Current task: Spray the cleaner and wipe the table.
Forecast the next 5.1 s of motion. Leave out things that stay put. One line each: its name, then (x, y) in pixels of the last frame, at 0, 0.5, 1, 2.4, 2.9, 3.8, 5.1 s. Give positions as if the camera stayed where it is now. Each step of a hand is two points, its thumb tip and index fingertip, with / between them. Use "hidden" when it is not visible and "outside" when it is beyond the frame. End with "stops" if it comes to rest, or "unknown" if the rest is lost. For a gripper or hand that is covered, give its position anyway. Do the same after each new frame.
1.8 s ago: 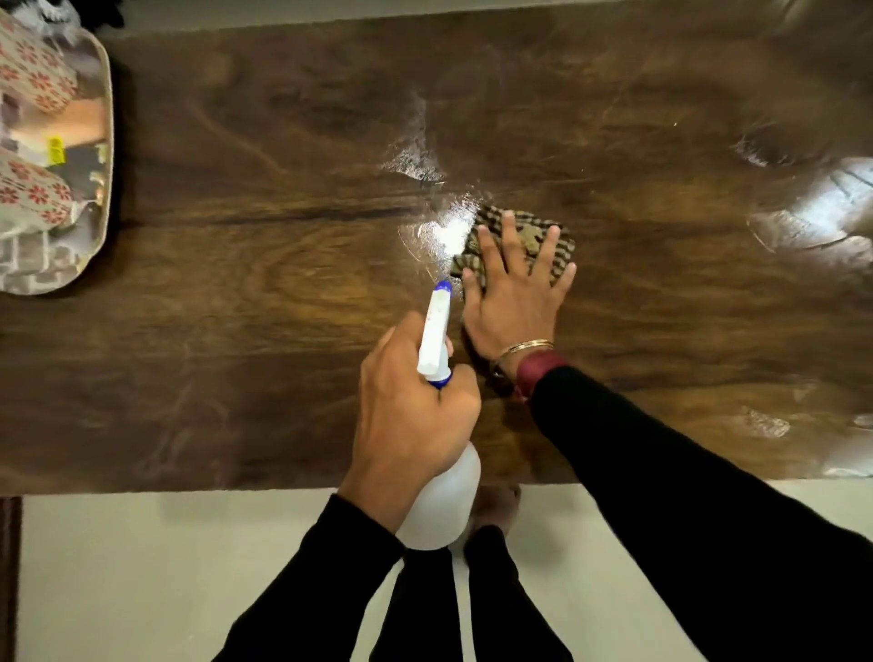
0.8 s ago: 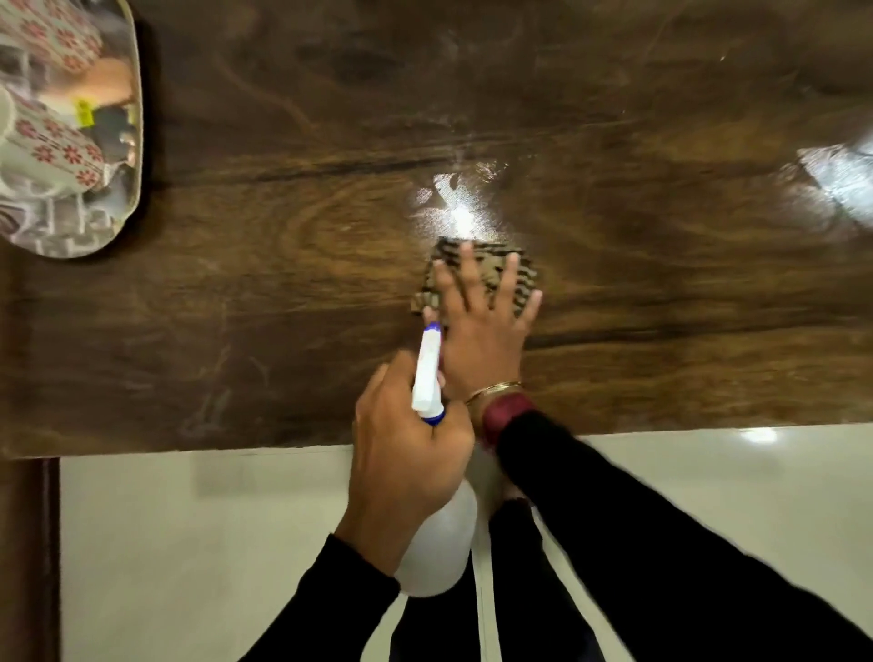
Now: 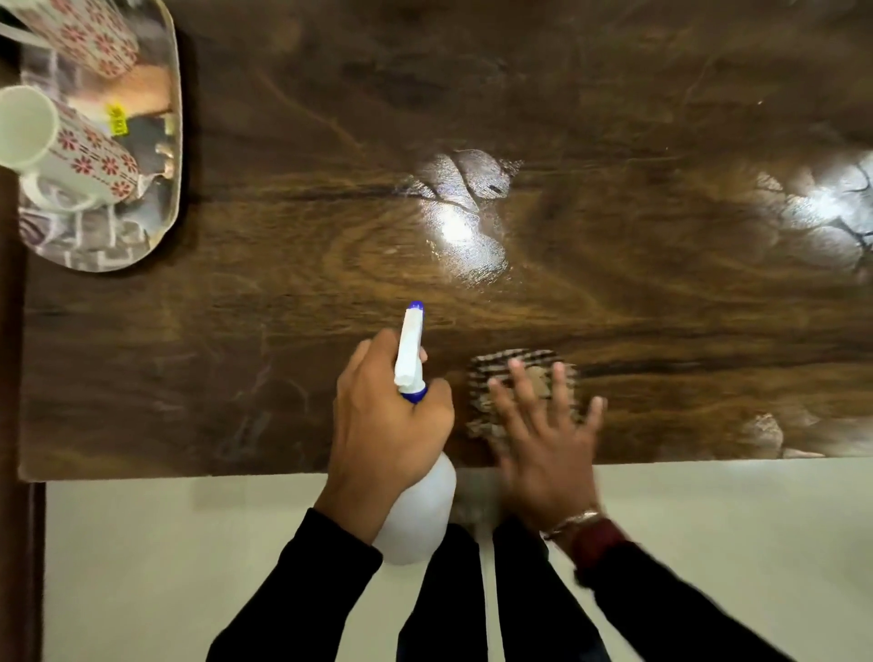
white spray bottle with blue nozzle: (419, 497) (397, 450) (409, 360) (420, 126) (376, 148) (315, 268) (317, 523)
checkered cloth: (522, 390) (469, 342) (449, 250) outside outside (424, 24) (433, 298)
left hand: (431, 381)/(421, 362) (421, 325)/(405, 329) (430, 247)/(426, 242) (441, 15)/(430, 16) (381, 40)/(375, 46) (330, 179)/(316, 165) (341, 402)/(331, 396)
right hand: (494, 435)/(498, 380) (424, 398)/(426, 343) (415, 306)/(414, 251) (450, 20)/outside (401, 23)/outside (386, 48)/(401, 15) (402, 342)/(407, 293)

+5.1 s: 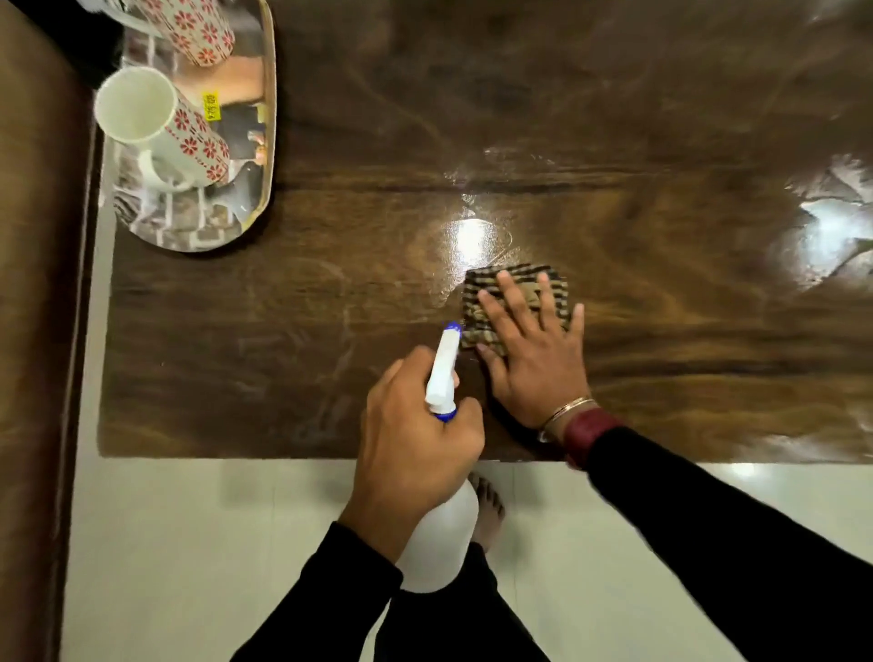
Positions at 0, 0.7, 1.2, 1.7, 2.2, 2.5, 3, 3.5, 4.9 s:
white spray bottle with blue nozzle: (442, 519) (404, 620) (348, 615) (291, 584) (241, 546) (232, 502) (251, 353) (254, 280) (243, 231)
checkered cloth: (516, 303) (541, 348) (496, 330) (437, 344) (409, 323) (351, 344) (365, 259) (369, 215) (330, 36)
left hand: (458, 400)/(448, 393) (431, 486)/(417, 476) (373, 485)/(359, 477) (317, 463)/(305, 456) (276, 431)/(265, 419) (266, 386)/(263, 367) (271, 252)/(259, 251) (270, 188)/(262, 179) (272, 140)/(258, 142)
right hand: (484, 345)/(487, 298) (491, 369)/(510, 321) (448, 352)/(469, 307) (389, 372)/(408, 326) (366, 353)/(387, 306) (317, 402)/(316, 347) (347, 307)/(339, 264) (352, 261)/(345, 218) (308, 73)/(308, 39)

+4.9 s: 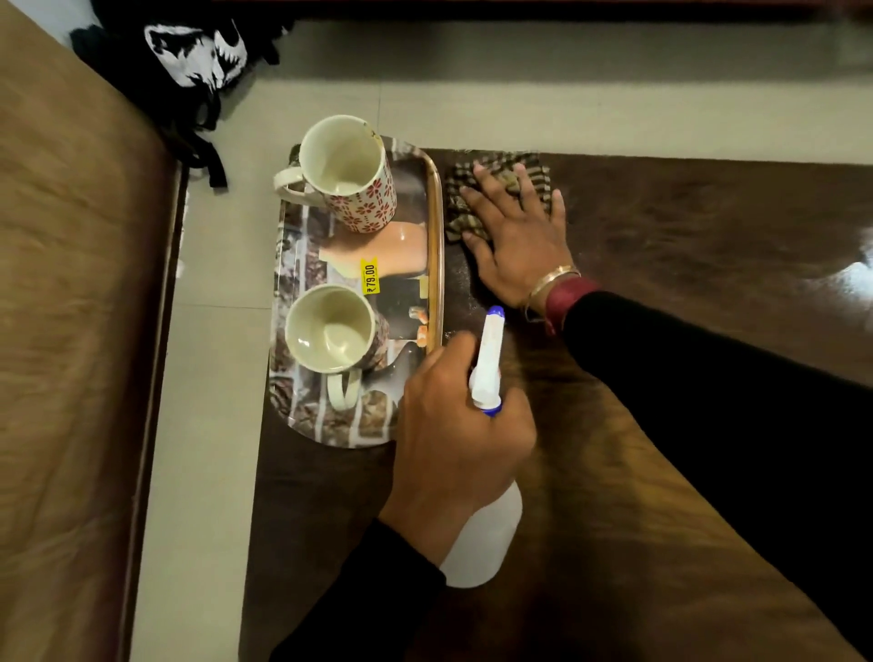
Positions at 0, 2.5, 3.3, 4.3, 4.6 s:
white spray bottle with blue nozzle: (482, 524) outside outside (319, 643) (319, 643)
checkered cloth: (498, 192) (411, 598) (476, 542) (493, 553) (493, 553)
left hand: (497, 389)/(479, 388) outside (288, 647)/outside outside outside
right hand: (471, 232)/(468, 188) (374, 658)/(373, 589) (421, 583)/(445, 522) (415, 642)/(458, 550) (471, 509)/(491, 453)

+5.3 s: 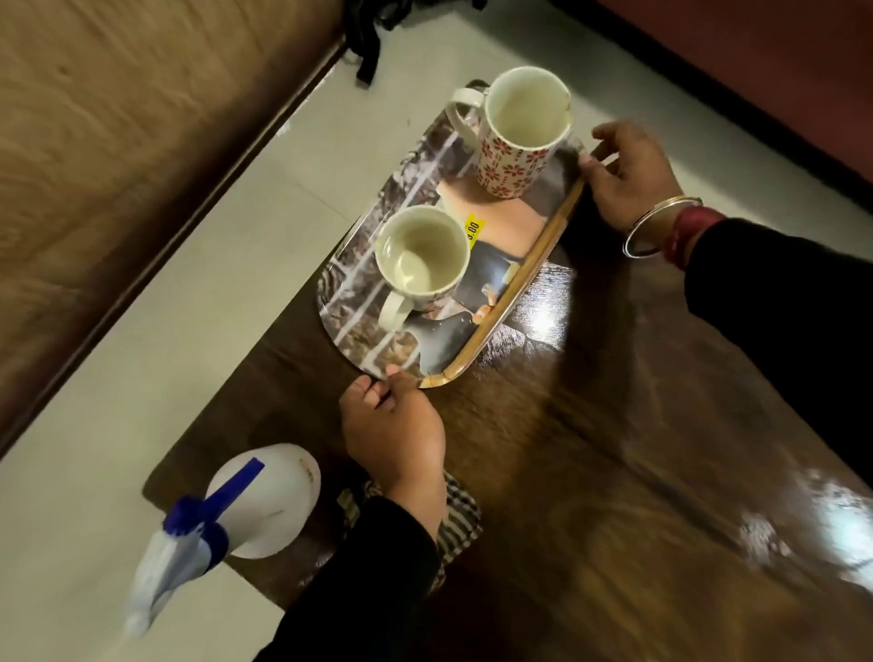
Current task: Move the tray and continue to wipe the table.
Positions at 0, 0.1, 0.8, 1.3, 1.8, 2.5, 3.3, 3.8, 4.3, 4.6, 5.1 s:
white spray bottle with blue nozzle: (239, 519) (239, 519) (239, 519) (239, 519) (239, 519) (239, 519) (239, 519) (275, 520) (276, 624) (281, 595) (252, 580)
checkered cloth: (450, 519) (450, 519) (450, 519) (450, 519) (450, 519) (450, 519) (428, 516) (474, 411) (504, 320) (388, 362) (355, 366)
printed serving tray: (453, 239) (453, 239) (503, 300) (676, 461) (722, 554) (712, 557) stops
white mug with red flowers: (423, 258) (423, 258) (473, 303) (695, 456) (766, 583) (758, 633) (758, 633) (758, 633) hidden hidden hidden
white mug with red flowers: (521, 130) (521, 130) (614, 238) (843, 517) outside outside hidden hidden hidden hidden hidden
left hand: (387, 365)/(364, 371) (390, 360)/(371, 364) (397, 373)/(387, 360) (555, 437)/(566, 418) (632, 537)/(638, 508) (621, 575)/(605, 549) outside/(179, 510) (283, 489)/(293, 460) (329, 492)/(316, 478) (323, 460)/(317, 452) (284, 410)/(292, 400)
right hand: (582, 155)/(594, 137) (566, 145)/(572, 141) (647, 290)/(647, 285) (813, 598)/(833, 610) outside outside (352, 562)/(399, 476) (414, 426)/(474, 371) (450, 335)/(499, 276) (340, 409)/(354, 333) (307, 420)/(312, 349)

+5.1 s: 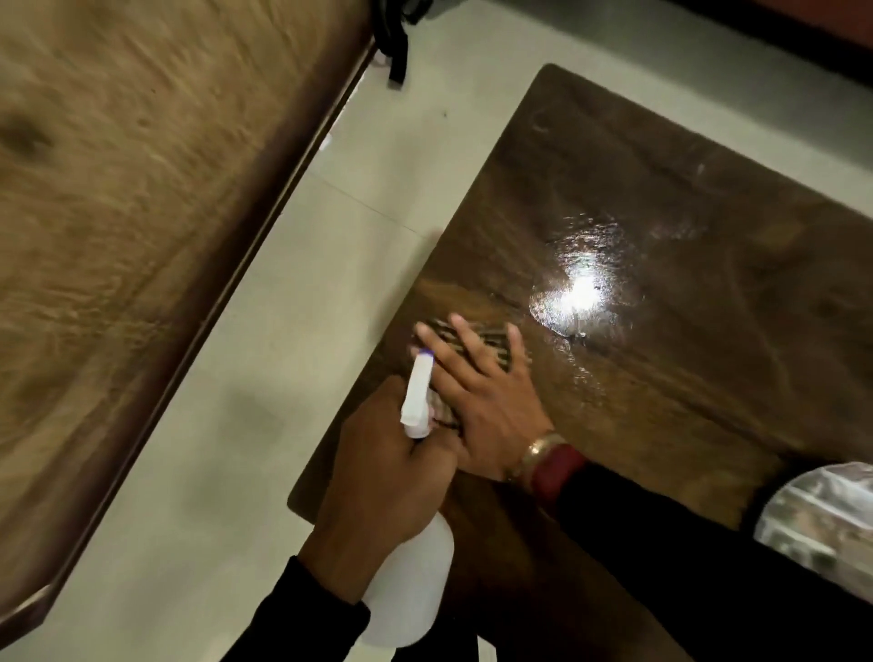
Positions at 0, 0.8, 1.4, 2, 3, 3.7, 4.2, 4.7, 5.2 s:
white spray bottle with blue nozzle: (411, 566) (477, 489) (499, 447) (500, 440) (469, 426) (427, 462) (384, 552) (359, 463) (415, 446)
checkered cloth: (464, 358) (591, 196) (596, 219) (581, 228) (522, 173) (494, 174) (483, 264) (475, 417) (538, 465)
left hand: (425, 406)/(428, 396) (541, 351)/(530, 346) (576, 303)/(591, 292) (556, 302)/(553, 293) (514, 281)/(504, 273) (473, 315)/(458, 303) (423, 423)/(413, 400) (373, 462)/(363, 425) (440, 457)/(431, 418)
right hand: (428, 413)/(421, 344) (534, 206)/(582, 154) (550, 236)/(584, 178) (537, 250)/(564, 187) (491, 208)/(494, 141) (453, 199)/(471, 144) (432, 290)/(462, 230) (432, 452)/(470, 383) (486, 484)/(555, 433)

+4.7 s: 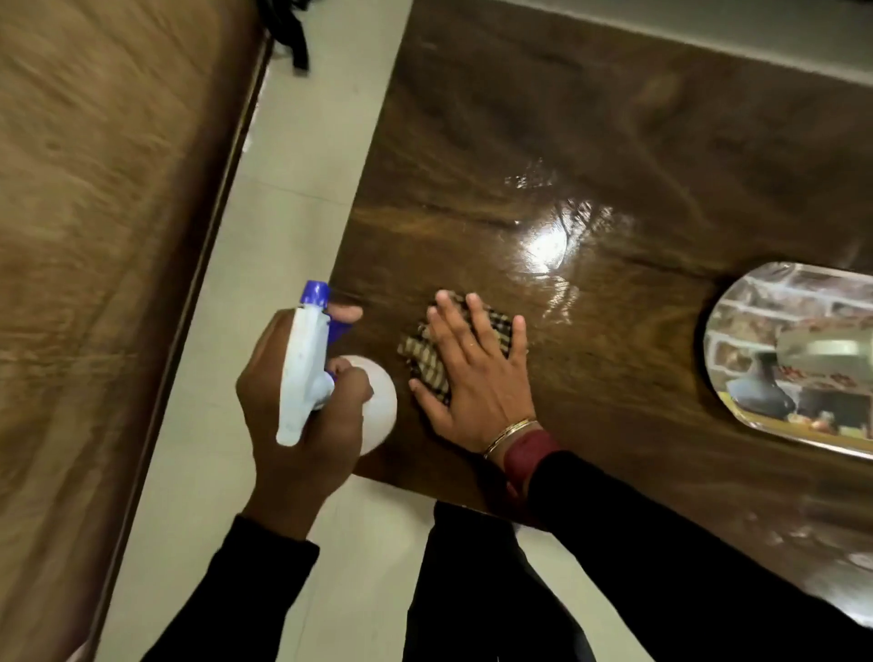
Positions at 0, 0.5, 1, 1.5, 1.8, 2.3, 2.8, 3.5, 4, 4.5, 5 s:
white spray bottle with blue nozzle: (348, 396) (401, 380) (395, 381) (350, 384) stops
checkered cloth: (453, 347) (521, 376) (522, 377) (505, 382) stops
printed serving tray: (798, 358) (798, 358) (798, 358) (798, 358) (798, 358) outside outside (860, 346) outside stops
white mug with red flowers: (829, 358) (829, 358) (829, 358) (829, 358) (829, 358) (829, 358) (837, 359) (806, 317) outside (871, 337) outside
left hand: (352, 366)/(332, 323) (419, 363)/(399, 322) (437, 403)/(365, 340) (449, 543)/(400, 526) (644, 415)/(625, 421) (748, 359)/(731, 367) (748, 307)/(719, 335) (712, 274)/(686, 302) outside (869, 387)/outside outside/(845, 255)
right hand: (418, 382)/(438, 311) (475, 397)/(526, 336) (464, 402)/(524, 335) (563, 409)/(604, 358) (732, 417)/(745, 383) outside outside outside outside outside outside

